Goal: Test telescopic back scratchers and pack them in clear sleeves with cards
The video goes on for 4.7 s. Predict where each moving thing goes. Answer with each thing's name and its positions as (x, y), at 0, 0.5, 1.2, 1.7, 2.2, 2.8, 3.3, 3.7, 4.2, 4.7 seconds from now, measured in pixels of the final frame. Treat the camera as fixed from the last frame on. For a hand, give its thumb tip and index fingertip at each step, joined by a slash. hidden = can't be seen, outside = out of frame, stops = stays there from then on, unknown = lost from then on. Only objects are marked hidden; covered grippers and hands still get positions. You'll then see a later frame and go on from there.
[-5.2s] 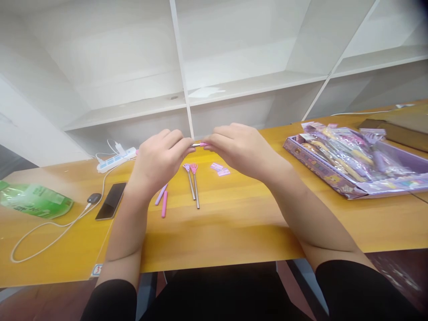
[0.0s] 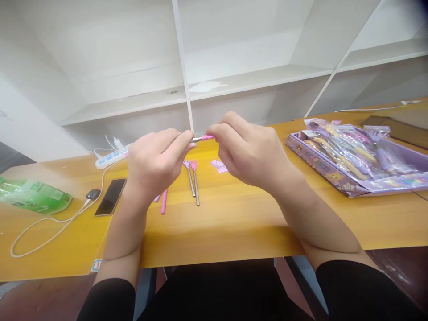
pink telescopic back scratcher: (197, 139) (196, 140) (192, 133) (203, 87) (222, 85) (224, 81) (227, 80) (219, 81) (214, 93) (190, 109)
left hand: (193, 142)/(189, 140) (191, 143)/(189, 143) (187, 136)/(186, 135) (114, 130)/(102, 113) (100, 113)/(99, 113) (102, 111)/(99, 113) (98, 111)/(98, 113) (88, 112)/(90, 114) (100, 118)/(103, 124) (141, 120)/(143, 128)
right hand: (222, 138)/(207, 136) (221, 140)/(208, 140) (229, 133)/(207, 131) (312, 63)/(297, 68) (368, 49)/(344, 51) (372, 48)/(347, 52) unknown

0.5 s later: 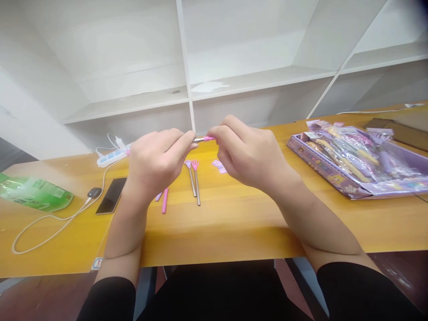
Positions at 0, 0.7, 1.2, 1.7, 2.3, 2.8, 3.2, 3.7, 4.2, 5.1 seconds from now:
pink telescopic back scratcher: (198, 140) (195, 133) (205, 88) (225, 86) (227, 81) (230, 81) (222, 81) (217, 93) (193, 109) (203, 140)
left hand: (194, 143)/(191, 143) (189, 136)/(188, 135) (116, 129)/(104, 112) (103, 112)/(101, 112) (105, 110)/(102, 111) (101, 110)/(101, 112) (91, 111)/(93, 113) (103, 117)/(106, 123) (143, 119)/(146, 127) (184, 135)/(180, 140)
right hand: (224, 141)/(210, 140) (231, 133)/(209, 131) (316, 64)/(301, 69) (372, 51)/(348, 53) (377, 50)/(351, 54) unknown

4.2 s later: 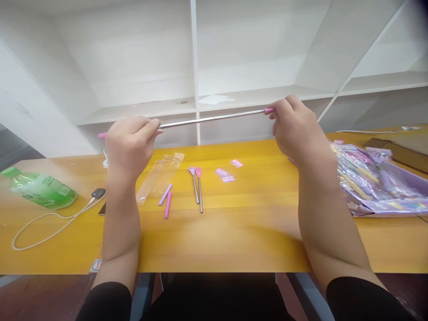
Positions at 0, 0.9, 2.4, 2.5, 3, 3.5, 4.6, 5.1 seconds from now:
pink telescopic back scratcher: (204, 119) (211, 148) (236, 153) (237, 152) (258, 140) (265, 170) (254, 164) (294, 155)
clear plastic sleeve: (160, 177) (160, 177) (175, 118) (174, 120) (170, 118) (160, 140) (184, 142) (183, 136)
left hand: (159, 125)/(159, 133) (194, 142)/(188, 147) (184, 122)/(168, 127) (180, 120)/(164, 126) (188, 131)/(183, 121) (197, 169)/(203, 118) (204, 159)/(195, 129) (194, 149)/(179, 121)
right hand: (272, 118)/(260, 115) (228, 141)/(225, 147) (206, 154)/(208, 153) (207, 151)/(210, 146) (221, 139)/(217, 141) (240, 148)/(226, 153) (230, 154)/(205, 151) (278, 144)/(234, 134)

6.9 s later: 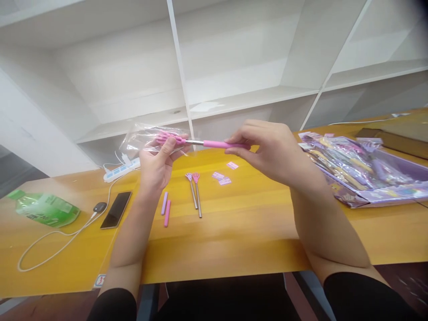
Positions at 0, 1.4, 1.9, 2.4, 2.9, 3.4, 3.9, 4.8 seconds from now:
pink telescopic back scratcher: (194, 143) (175, 144) (150, 145) (163, 142) (168, 150) (171, 149) (173, 149) (167, 153)
clear plastic sleeve: (159, 141) (148, 143) (145, 143) (155, 140) (157, 148) (160, 145) (164, 145) (143, 140)
left hand: (177, 136)/(176, 139) (184, 139)/(186, 140) (201, 151)/(204, 150) (203, 152)/(206, 159) (214, 166)/(210, 168) (215, 170)/(212, 172) (217, 171)/(211, 175) (209, 173)/(210, 179)
right hand: (227, 149)/(230, 151) (221, 146)/(219, 152) (213, 179)/(210, 152) (212, 159)/(212, 161) (209, 157)/(212, 160) (210, 158)/(211, 161) (205, 162)/(214, 160) (203, 162)/(210, 172)

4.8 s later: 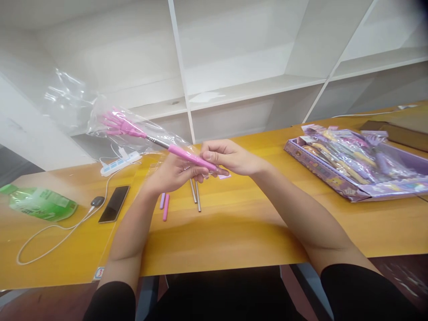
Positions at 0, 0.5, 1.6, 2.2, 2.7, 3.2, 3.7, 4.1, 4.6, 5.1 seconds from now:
pink telescopic back scratcher: (164, 145) (164, 142) (205, 179) (207, 184) (208, 186) (207, 189) (207, 192) stops
clear plastic sleeve: (137, 131) (137, 126) (198, 171) (202, 177) (202, 177) (202, 178) (204, 182) (203, 182) (203, 183) (203, 186)
small purple printed card: (215, 170) (215, 170) (215, 170) (215, 170) (215, 170) (202, 132) (195, 154) (193, 163) (194, 171) (195, 176)
left hand: (209, 167)/(209, 173) (208, 168)/(209, 174) (187, 137)/(179, 141) (201, 145)/(193, 146) (199, 147)/(198, 149) (200, 148)/(196, 145) (203, 153)/(200, 142) (200, 148)/(198, 141) stops
right hand: (202, 155)/(209, 166) (202, 155)/(208, 165) (227, 199)/(225, 195) (218, 168)/(221, 166) (217, 171)/(218, 167) (214, 132)/(222, 128) (206, 155)/(209, 145) (204, 157)/(200, 157) (206, 162)/(200, 165) (204, 167)/(198, 170)

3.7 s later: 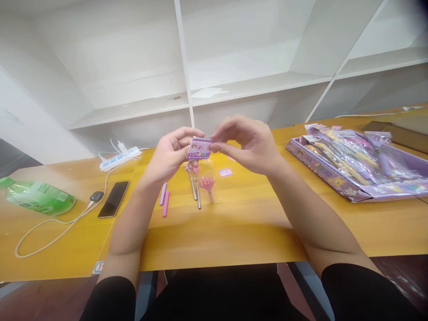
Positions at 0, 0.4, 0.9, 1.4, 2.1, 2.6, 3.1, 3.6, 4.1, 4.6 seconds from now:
pink telescopic back scratcher: (209, 189) (209, 188) (208, 189) (208, 191) (207, 184) (205, 180) stops
clear plastic sleeve: (206, 178) (205, 179) (205, 180) (206, 183) (207, 173) stops
small purple printed card: (199, 149) (197, 158) (197, 167) (198, 173) (205, 150) (200, 148) (204, 146) stops
left hand: (207, 149)/(203, 138) (204, 143)/(201, 137) (206, 144)/(201, 137) (206, 145)/(202, 137) (209, 163)/(208, 140) (206, 160)/(205, 152) (205, 158)/(204, 152) (206, 151)/(201, 152) stops
right hand: (209, 151)/(213, 141) (208, 153)/(204, 153) (209, 158)/(203, 162) (207, 164)/(201, 166) (207, 148)/(196, 140) (206, 150)/(201, 154) (206, 157)/(203, 157) (206, 150)/(223, 152) (205, 154)/(217, 156) (209, 155)/(217, 157)

